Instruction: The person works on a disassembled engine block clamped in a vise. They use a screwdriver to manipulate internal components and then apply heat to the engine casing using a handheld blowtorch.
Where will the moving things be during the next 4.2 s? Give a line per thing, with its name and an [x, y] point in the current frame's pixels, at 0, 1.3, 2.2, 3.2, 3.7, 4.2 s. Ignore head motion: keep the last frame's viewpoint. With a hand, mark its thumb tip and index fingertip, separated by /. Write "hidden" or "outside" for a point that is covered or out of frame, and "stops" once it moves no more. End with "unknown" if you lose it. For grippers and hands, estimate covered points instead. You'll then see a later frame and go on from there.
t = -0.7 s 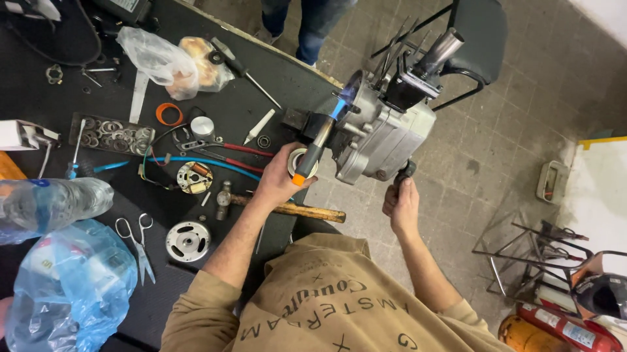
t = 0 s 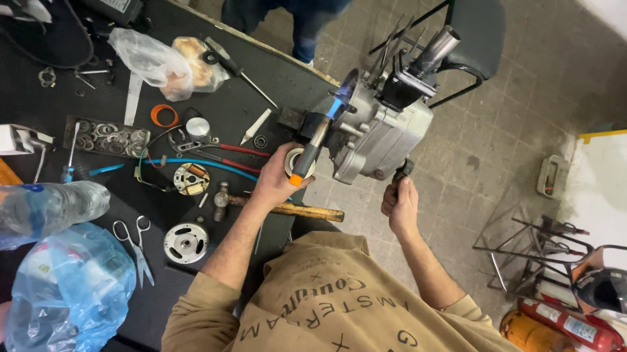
handheld blowtorch with orange knob: [307, 156] [307, 157] [305, 160] [305, 159] [303, 158] [297, 183]
black kick-start lever: [400, 177] [401, 176] [398, 175] [399, 175] [398, 172] [404, 192]
left hand: [312, 180]/[296, 145] [312, 180]/[295, 144] [311, 182]/[296, 147] [312, 181]/[295, 146] [310, 181]/[296, 147] [310, 197]/[279, 167]
right hand: [407, 177]/[397, 188] [408, 174]/[398, 186] [402, 178]/[392, 174] [407, 177]/[394, 186] [402, 175]/[395, 164] [413, 207]/[437, 201]

